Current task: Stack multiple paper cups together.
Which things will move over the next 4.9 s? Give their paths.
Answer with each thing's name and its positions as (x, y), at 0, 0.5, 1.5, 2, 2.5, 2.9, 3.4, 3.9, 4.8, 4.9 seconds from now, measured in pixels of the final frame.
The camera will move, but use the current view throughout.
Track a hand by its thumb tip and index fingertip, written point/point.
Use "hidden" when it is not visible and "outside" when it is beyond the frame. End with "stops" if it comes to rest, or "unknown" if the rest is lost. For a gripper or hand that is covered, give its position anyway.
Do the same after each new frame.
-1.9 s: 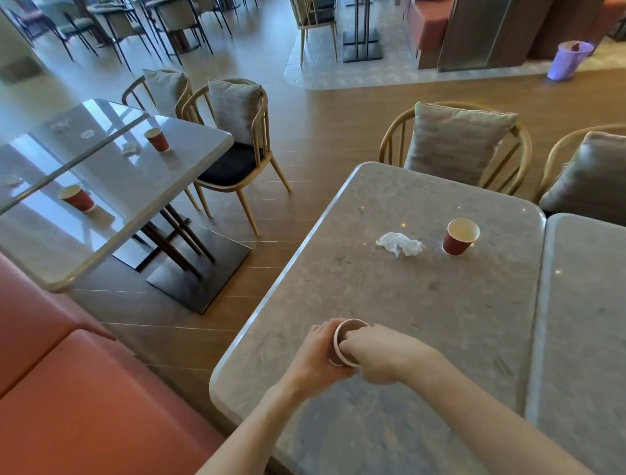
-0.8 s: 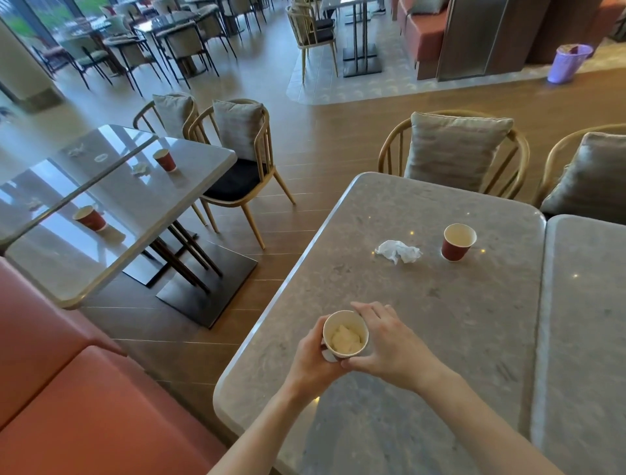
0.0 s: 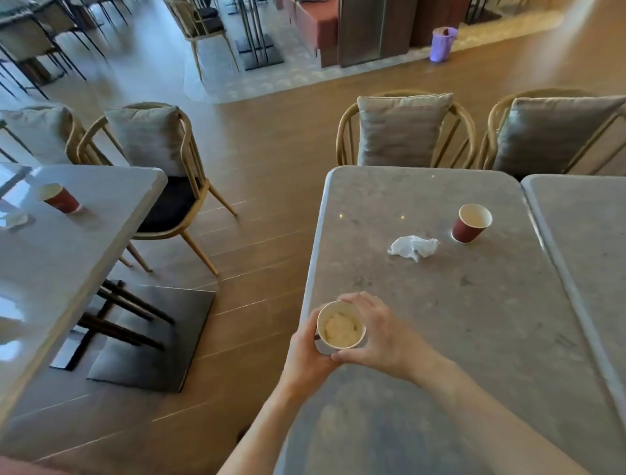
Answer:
stack of red paper cups: (340, 326) (250, 284) (324, 183) (401, 182) (444, 158) (475, 183) (467, 169) (428, 144) (413, 146) (412, 145)
red paper cup: (471, 223) (471, 223) (471, 223) (471, 223) (471, 223) (471, 223) (468, 197) (408, 170) hidden hidden
left hand: (361, 347)/(341, 307) (252, 323)/(260, 280) (314, 208)/(329, 180) (386, 210)/(407, 185) (424, 190)/(444, 186) (447, 234)/(466, 213) (456, 210)/(476, 191) (398, 186)/(421, 169) (400, 171)/(423, 150) (401, 170)/(423, 149)
right hand: (331, 355)/(336, 301) (223, 306)/(265, 258) (297, 187)/(334, 163) (373, 176)/(409, 158) (421, 158)/(461, 147) (448, 180)/(506, 179) (444, 166)/(495, 167) (411, 131)/(463, 149) (385, 130)/(430, 135) (387, 128)/(430, 137)

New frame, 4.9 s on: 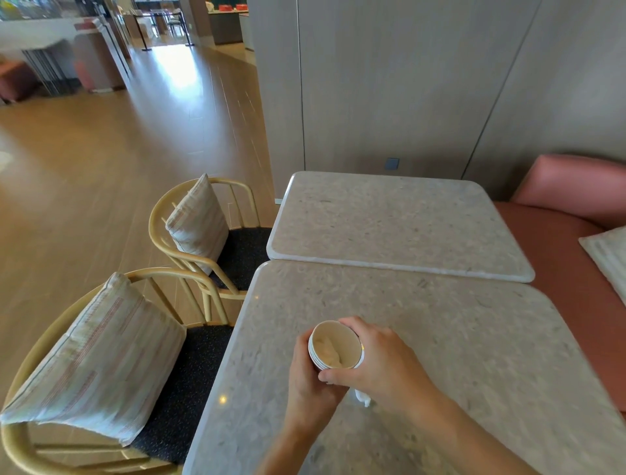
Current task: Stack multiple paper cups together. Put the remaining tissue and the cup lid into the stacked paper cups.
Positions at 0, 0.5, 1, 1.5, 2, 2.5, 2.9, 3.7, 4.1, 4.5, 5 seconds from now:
stack of red paper cups: (335, 348) (346, 341) (307, 347) (299, 354) (299, 346) (313, 346) (315, 343) (371, 351) (544, 421) outside hidden
crumpled white tissue: (363, 398) (363, 398) (363, 398) (355, 393) (332, 318) (324, 330) (316, 343) hidden hidden hidden hidden
left hand: (357, 370)/(331, 336) (365, 372)/(352, 336) (326, 373)/(309, 339) (317, 382)/(301, 346) (314, 374)/(300, 335) (333, 373)/(326, 327) (335, 374)/(324, 326) (389, 385)/(379, 338) (553, 474)/(562, 410) outside unknown
right hand: (319, 378)/(334, 323) (330, 362)/(357, 331) (361, 333)/(367, 332) (360, 388)/(351, 381) (339, 320)/(341, 320) (313, 338)/(317, 361) (328, 325)/(317, 325) (381, 349)/(373, 326) (516, 449)/(538, 370) outside unknown

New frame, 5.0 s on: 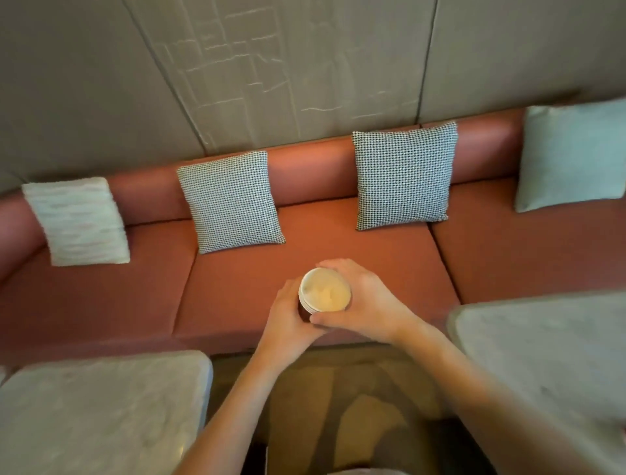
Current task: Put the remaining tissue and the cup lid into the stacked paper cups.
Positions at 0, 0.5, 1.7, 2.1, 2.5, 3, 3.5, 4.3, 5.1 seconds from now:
stack of red paper cups: (324, 294) (461, 288) outside outside outside outside outside outside outside
left hand: (343, 322)/(326, 278) (471, 321)/(470, 279) (587, 425)/(625, 414) outside outside outside outside outside outside
right hand: (311, 321)/(315, 265) (439, 301)/(468, 262) (621, 384)/outside outside outside outside outside outside outside

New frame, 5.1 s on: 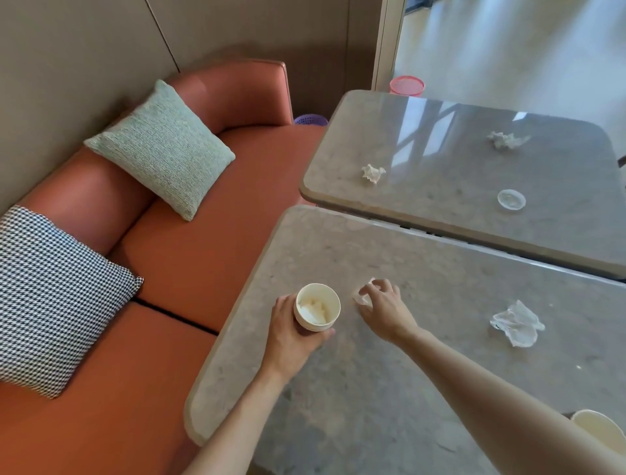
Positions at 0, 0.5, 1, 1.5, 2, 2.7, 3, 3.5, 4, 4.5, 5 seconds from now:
stack of red paper cups: (317, 308) (331, 307) (349, 311) (365, 330) (350, 370) outside outside outside outside outside outside
crumpled white tissue: (364, 297) (375, 309) (365, 303) (361, 331) (356, 366) hidden hidden hidden hidden hidden hidden
red paper cup: (599, 430) (599, 430) (599, 430) (599, 430) (599, 430) (599, 430) (599, 430) (599, 430) (599, 430) (586, 436) (608, 443)
left hand: (333, 332)/(311, 300) (346, 333)/(324, 301) (372, 339)/(356, 302) (387, 364)/(377, 325) (373, 413)/(349, 363) outside outside outside outside outside/(565, 403) outside
right hand: (360, 304)/(361, 292) (389, 318)/(381, 316) (362, 309)/(346, 308) (391, 345)/(365, 350) (357, 373)/(344, 355) outside/(332, 473) outside outside outside outside outside

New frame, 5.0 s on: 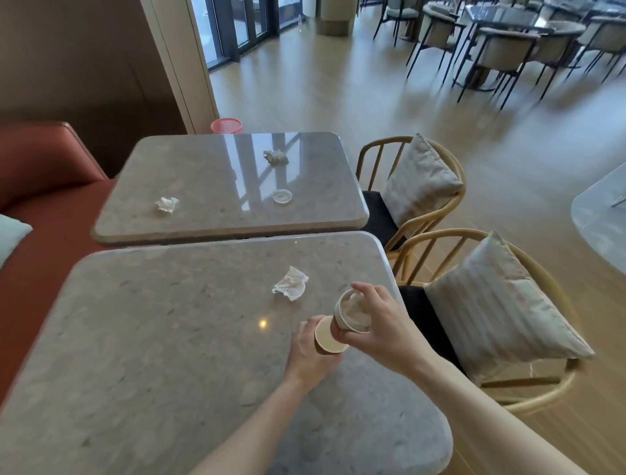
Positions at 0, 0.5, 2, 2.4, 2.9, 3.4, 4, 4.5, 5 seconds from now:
stack of red paper cups: (353, 313) (308, 317) (221, 319) (227, 317) (230, 318) (257, 326) (371, 296) outside outside
red paper cup: (330, 336) (297, 333) hidden hidden hidden hidden hidden hidden hidden
crumpled white tissue: (291, 283) (291, 283) (287, 282) (292, 301) (257, 278) (259, 326) (371, 294) outside outside
left hand: (343, 355)/(332, 322) (321, 346)/(298, 317) (243, 331)/(214, 317) (247, 331)/(220, 313) (254, 332)/(226, 314) (279, 343)/(254, 314) (396, 321)/(371, 286) outside outside
right hand: (336, 331)/(350, 282) (299, 339)/(299, 286) (279, 294)/(282, 289) (299, 316)/(297, 318) (266, 283)/(258, 290) (283, 331)/(273, 347) (391, 296)/(381, 298) outside outside

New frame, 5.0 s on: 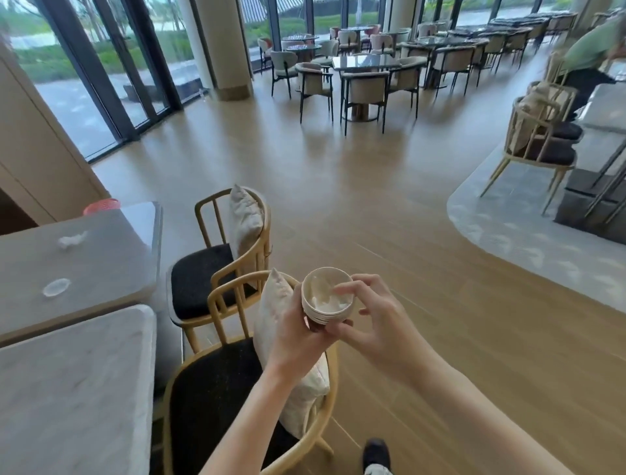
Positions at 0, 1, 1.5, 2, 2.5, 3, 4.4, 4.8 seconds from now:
stack of red paper cups: (327, 297) (318, 157) (310, 115) (260, 101) (222, 97) (181, 94) (23, 143) (10, 171)
crumpled white tissue: (328, 296) (320, 158) (311, 116) (259, 100) (222, 97) (179, 93) (19, 143) (6, 171)
left hand: (347, 321)/(325, 284) (330, 171)/(310, 157) (319, 127)/(301, 113) (270, 107)/(254, 111) (231, 107)/(214, 101) (190, 103)/(174, 96) (69, 190)/(61, 199) (67, 206)/(65, 217)
right hand: (326, 327)/(329, 292) (324, 165)/(319, 149) (317, 120)/(304, 101) (269, 97)/(258, 88) (230, 95)/(219, 87) (189, 91)/(176, 85) (32, 141)/(8, 146) (23, 167)/outside

